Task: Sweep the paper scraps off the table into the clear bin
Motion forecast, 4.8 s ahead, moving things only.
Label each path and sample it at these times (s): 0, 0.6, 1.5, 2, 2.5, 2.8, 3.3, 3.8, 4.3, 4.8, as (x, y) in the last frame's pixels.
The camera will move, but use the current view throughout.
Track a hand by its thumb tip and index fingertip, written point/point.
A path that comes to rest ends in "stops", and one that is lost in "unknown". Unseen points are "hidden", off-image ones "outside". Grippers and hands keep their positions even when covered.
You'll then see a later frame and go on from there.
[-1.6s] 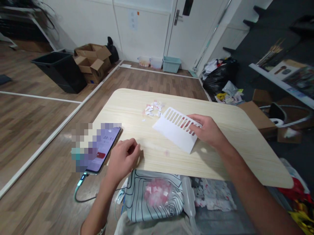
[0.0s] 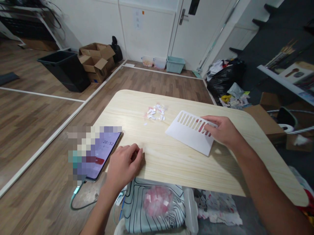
white slotted plastic scraper: (191, 132) (189, 155) (193, 151) (201, 155) (206, 162) (204, 165) (201, 165) (194, 170) (195, 163) (217, 154)
right hand: (203, 125)/(196, 122) (198, 144)/(189, 142) (206, 140)/(198, 136) (210, 143)/(202, 141) (214, 149)/(208, 147) (213, 152)/(207, 150) (212, 155)/(206, 152) (204, 158)/(195, 154) (209, 154)/(201, 149) (230, 148)/(224, 142)

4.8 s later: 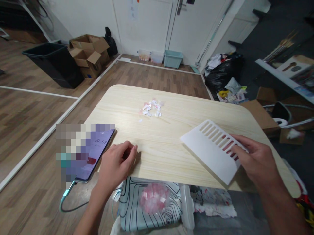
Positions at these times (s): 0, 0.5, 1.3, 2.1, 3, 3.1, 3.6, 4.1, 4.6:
white slotted plastic scraper: (214, 150) (205, 158) (203, 156) (194, 173) (199, 167) (211, 157) (197, 177) (180, 180) (176, 184)
left hand: (137, 146)/(133, 156) (137, 146)/(133, 156) (140, 150)/(136, 157) (147, 158)/(143, 160) (147, 157)/(143, 160) (146, 157)/(142, 160) (146, 157)/(142, 160) (131, 146)/(133, 153) (130, 145)/(132, 153)
right hand: (227, 143)/(221, 138) (218, 149)/(212, 143) (216, 151)/(211, 144) (205, 161)/(198, 155) (214, 159)/(206, 150) (224, 159)/(216, 147) (210, 166)/(202, 158) (193, 166)/(186, 157) (193, 172)/(185, 159)

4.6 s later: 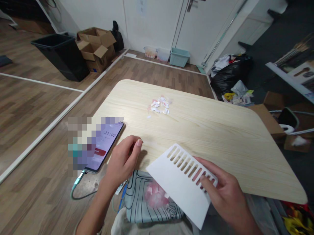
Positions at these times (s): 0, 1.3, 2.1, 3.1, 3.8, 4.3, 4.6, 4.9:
white slotted plastic scraper: (183, 182) (197, 192) (208, 184) (214, 160) (226, 154) (223, 155) (217, 163) (218, 162)
left hand: (140, 141)/(141, 149) (138, 140)/(139, 151) (139, 137)/(139, 150) (145, 142)/(141, 151) (148, 144)/(143, 151) stops
right hand: (201, 171)/(193, 158) (220, 213)/(201, 204) (234, 201)/(216, 190) (232, 182)/(216, 175) (250, 173)/(236, 161) (250, 174)/(236, 161) (241, 182)/(228, 170) (239, 182)/(227, 171)

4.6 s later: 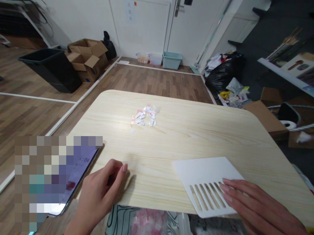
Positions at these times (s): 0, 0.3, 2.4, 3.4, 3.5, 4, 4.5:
white slotted plastic scraper: (211, 184) (212, 182) (219, 232) hidden hidden (174, 133) (208, 156)
right hand: (242, 211)/(223, 197) (240, 210)/(222, 198) outside unknown

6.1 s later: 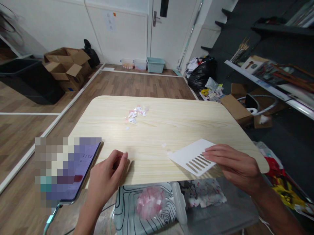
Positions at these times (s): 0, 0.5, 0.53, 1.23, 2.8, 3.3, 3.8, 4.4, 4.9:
white slotted plastic scraper: (195, 157) (235, 181) (233, 178) hidden (200, 139) (200, 138) (201, 137) (144, 113) (150, 120)
right hand: (217, 160)/(204, 159) (268, 183)/(246, 178) (264, 181)/(245, 176) unknown

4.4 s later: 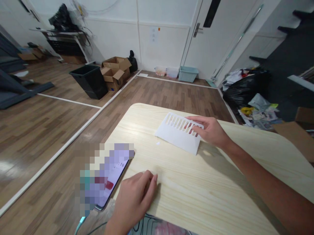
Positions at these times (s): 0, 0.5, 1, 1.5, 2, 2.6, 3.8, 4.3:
white slotted plastic scraper: (179, 133) (184, 141) (191, 147) (188, 138) (198, 156) (194, 171) (184, 128) (223, 154)
right hand: (189, 126)/(183, 119) (194, 132)/(185, 127) (201, 136)/(193, 131) (199, 130)/(191, 123) (206, 145)/(194, 138) (196, 149)/(183, 149) (192, 120)/(185, 114) (235, 143)/(226, 139)

